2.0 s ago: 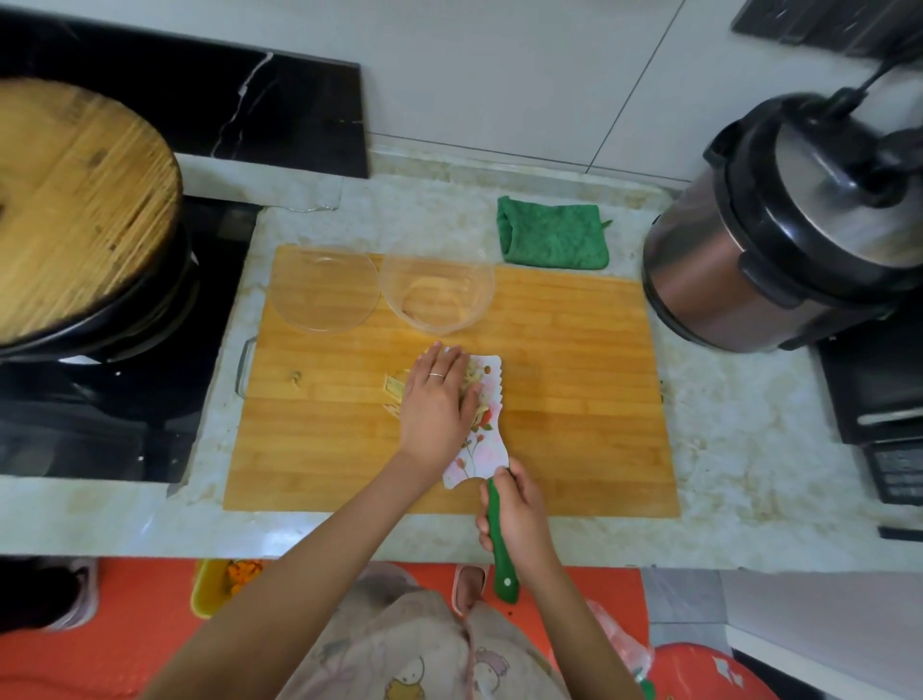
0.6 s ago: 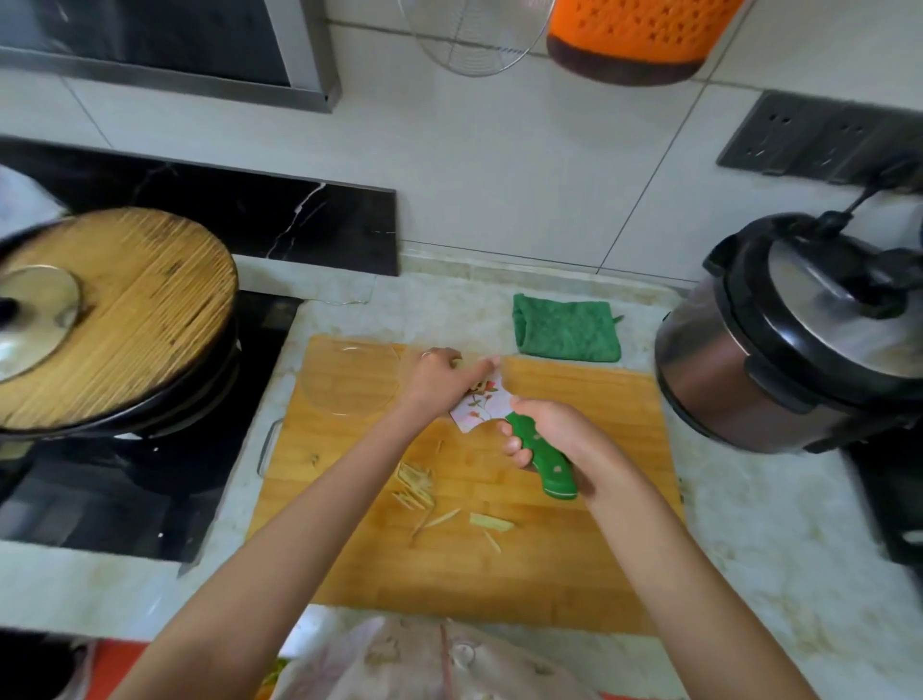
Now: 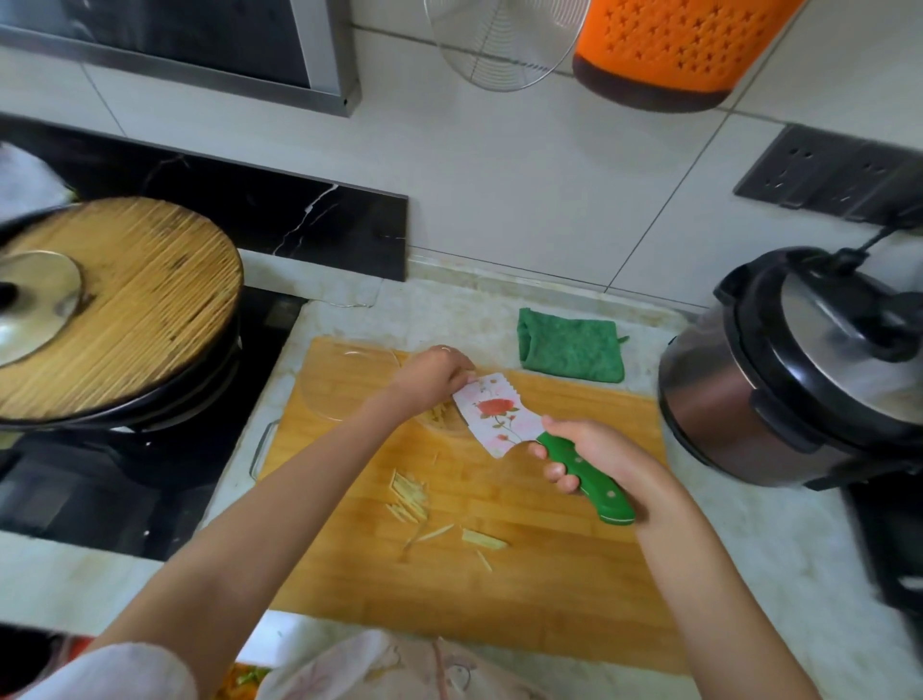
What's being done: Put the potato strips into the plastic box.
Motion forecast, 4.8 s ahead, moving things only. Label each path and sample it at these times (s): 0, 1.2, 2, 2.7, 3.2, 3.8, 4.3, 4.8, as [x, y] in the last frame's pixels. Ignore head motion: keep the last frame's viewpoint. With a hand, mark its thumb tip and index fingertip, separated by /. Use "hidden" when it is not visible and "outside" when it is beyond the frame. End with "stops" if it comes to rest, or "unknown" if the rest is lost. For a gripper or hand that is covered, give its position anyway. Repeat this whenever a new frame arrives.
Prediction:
floral cleaver with green handle: [526, 433] [555, 443] [549, 429] [561, 453] [570, 583] [490, 564] [485, 550] [532, 485]
bunch of potato strips: [443, 411] [447, 392] stops
bunch of potato strips: [408, 498] [408, 498] [408, 498] [408, 498] [410, 503] [465, 524] hidden hidden
left hand: [471, 371]/[469, 368] [493, 438]/[517, 401] [403, 358]/[416, 335] [459, 395]/[449, 367] [399, 502]/[398, 474] [443, 485]/[422, 457] [486, 494]/[474, 460] [523, 434]/[536, 402]
right hand: [533, 421]/[533, 440] [564, 432]/[553, 446] [617, 487]/[576, 454] [617, 528]/[586, 479] [589, 607]/[573, 633] [500, 586]/[493, 605] [480, 570]/[470, 594] [526, 520]/[519, 542]

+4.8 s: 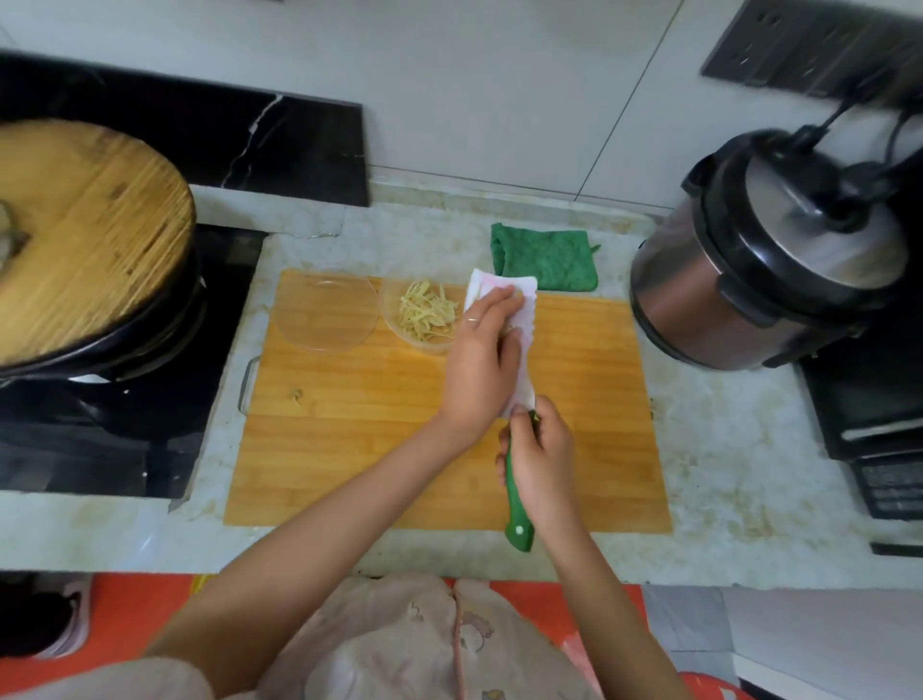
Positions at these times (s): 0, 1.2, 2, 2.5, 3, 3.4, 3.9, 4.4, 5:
floral cleaver with green handle: [519, 375] [512, 337] [540, 325] [529, 332] [554, 331] [531, 372] [520, 381] [515, 369] [515, 369]
clear round plastic lid: [327, 310] [327, 310] [327, 310] [327, 310] [327, 310] [327, 310] [328, 303] [329, 308] [416, 269]
left hand: [506, 330]/[517, 300] [474, 308]/[487, 269] [414, 263]/[413, 233] [481, 336]/[492, 283] [413, 305]/[416, 299] [414, 299]/[409, 295] [358, 328]/[344, 317] [342, 359]/[340, 347] [348, 250]/[362, 252]
right hand: [516, 408]/[511, 426] [524, 347]/[519, 360] [588, 390]/[564, 358] [580, 383]/[552, 354] [571, 386]/[575, 364] [536, 394]/[532, 394] [524, 410]/[545, 384] [501, 370]/[508, 341] [469, 267]/[481, 247]

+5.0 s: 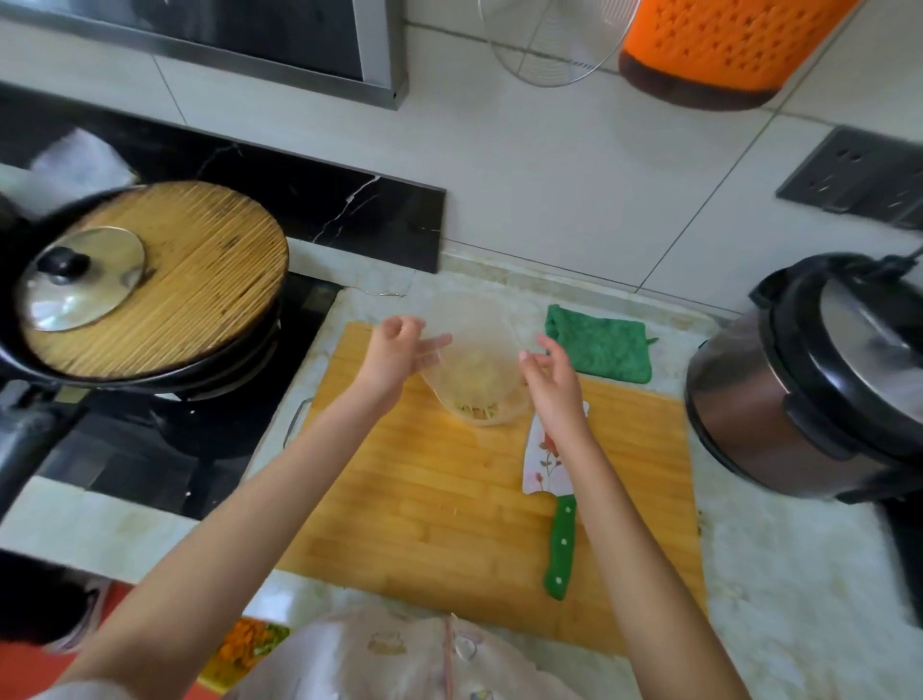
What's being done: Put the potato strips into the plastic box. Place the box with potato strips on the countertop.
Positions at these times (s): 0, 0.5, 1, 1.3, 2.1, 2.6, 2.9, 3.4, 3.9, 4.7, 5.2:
clear round plastic box: [479, 384] [479, 384] [486, 381] [485, 381] [471, 393] [463, 404] [460, 404] [463, 401] [467, 378] [478, 315] [483, 308]
clear round plastic lid: [470, 346] [485, 372] [488, 368] [487, 368] [474, 378] [464, 390] [461, 389] [464, 387] [467, 363] [478, 299] [480, 298]
bunch of potato strips: [473, 384] [473, 384] [477, 377] [482, 379] [467, 387] [463, 405] [460, 400] [463, 401] [465, 379] [478, 321] [476, 320]
left hand: [411, 321]/[423, 324] [433, 350]/[430, 359] [449, 347]/[450, 323] [478, 365]/[468, 334] [456, 348]/[450, 319] [451, 381]/[437, 352] [463, 391]/[437, 353] [462, 407]/[450, 373] [425, 356]/[419, 367] [444, 284]/[439, 300] [339, 432]/[345, 411]
right hand: [521, 351]/[535, 332] [532, 378]/[541, 357] [531, 379]/[540, 337] [511, 374]/[526, 342] [503, 374]/[530, 356] [479, 393]/[488, 357] [473, 394]/[487, 357] [478, 402]/[482, 366] [509, 362]/[511, 378] [513, 303]/[518, 312] [500, 421]/[507, 410]

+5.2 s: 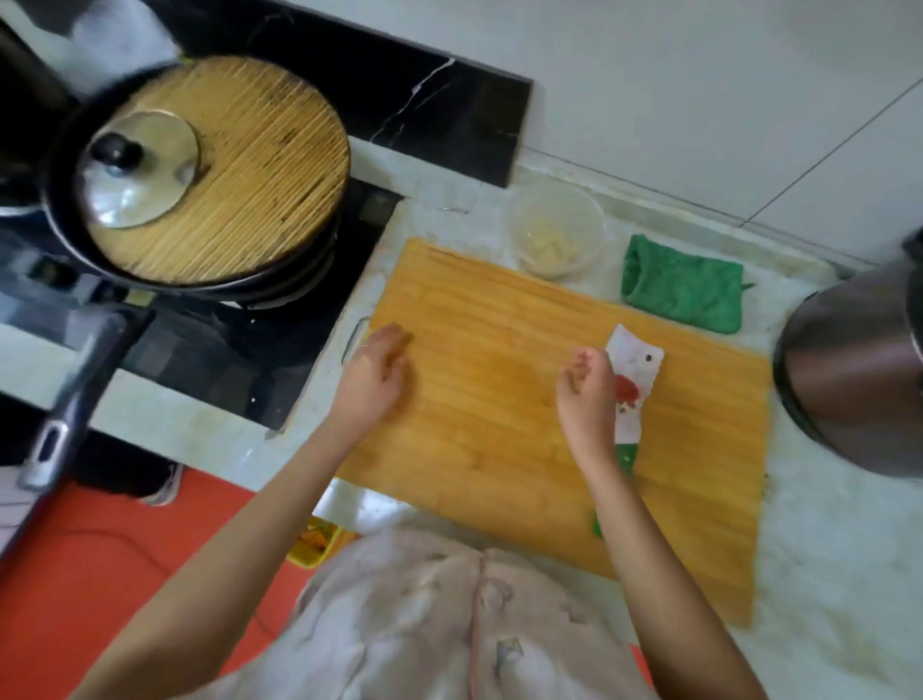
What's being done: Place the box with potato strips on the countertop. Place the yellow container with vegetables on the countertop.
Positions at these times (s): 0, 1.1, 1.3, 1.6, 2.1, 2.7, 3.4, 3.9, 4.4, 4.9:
floral cleaver with green handle: [627, 411] [486, 452] [457, 435] [464, 416] [446, 418] [481, 445] [465, 451] hidden hidden hidden
yellow container with vegetable scraps: [314, 541] [314, 541] [314, 541] [314, 541] [314, 541] [314, 541] [314, 541] [295, 521] [302, 515] [299, 601]
left hand: [397, 361]/[402, 339] [395, 390]/[389, 388] [377, 377]/[374, 375] [386, 412]/[402, 377] [377, 409]/[355, 414] [371, 501]/[367, 516] [219, 602]/[220, 610] [292, 559]/[279, 566] [298, 570]/[300, 562] [279, 684]/[280, 678]
right hand: [568, 367]/[576, 355] [491, 477]/[513, 443] [471, 452]/[490, 416] [483, 435]/[499, 399] [479, 429]/[472, 393] [502, 452]/[508, 419] [283, 590]/[268, 597] [322, 539]/[314, 540] [331, 537]/[328, 537] [334, 597]/[350, 581]

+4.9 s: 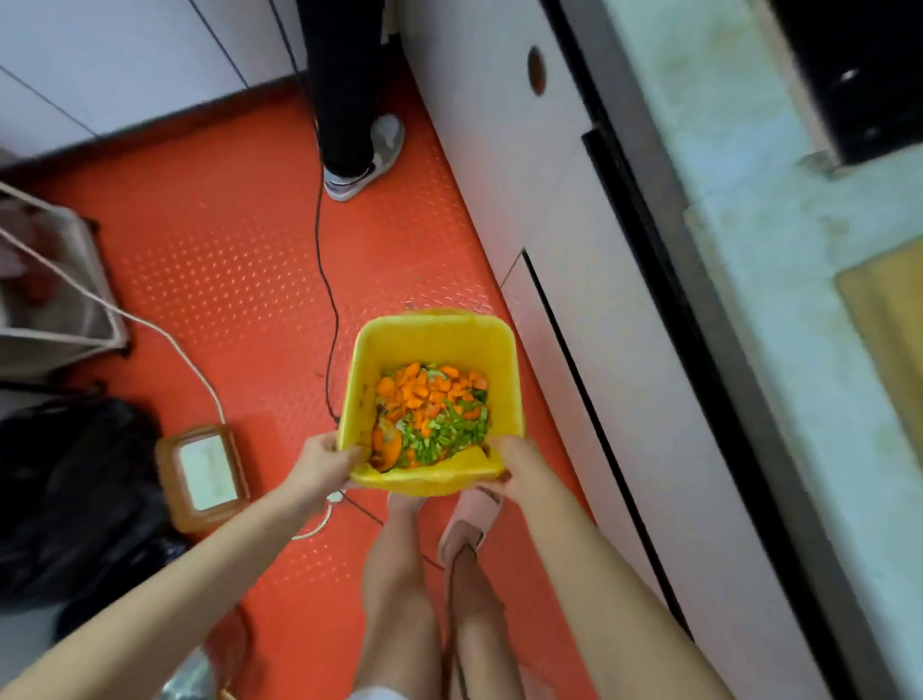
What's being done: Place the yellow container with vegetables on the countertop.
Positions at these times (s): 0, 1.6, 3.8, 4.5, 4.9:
yellow container with vegetable scraps: [431, 403] [696, 671] outside outside outside
left hand: [359, 460]/[367, 457] outside/[494, 649] outside outside outside
right hand: [480, 440]/[493, 437] outside outside outside outside

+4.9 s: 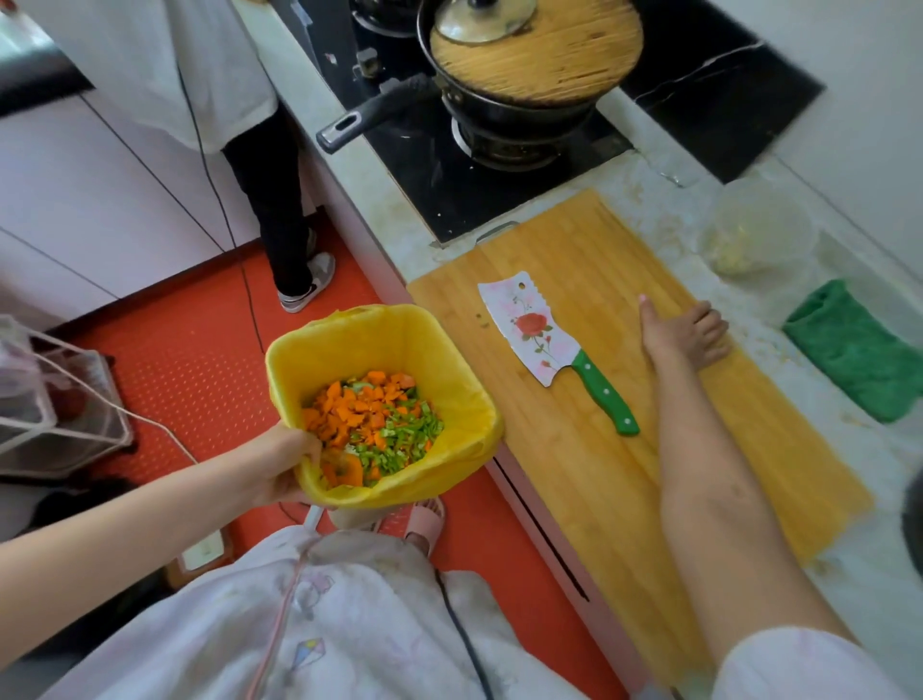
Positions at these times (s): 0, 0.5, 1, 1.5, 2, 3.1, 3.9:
floral cleaver with green handle: [547, 346] [500, 343] [476, 349] [424, 362] [272, 367] [255, 396] [385, 337]
right hand: [647, 296]/[714, 306] [547, 364]/[587, 338] [568, 380]/[575, 347] [538, 391]/[543, 358] [511, 396]/[491, 365] [508, 405]/[481, 374] [534, 380]/[547, 347]

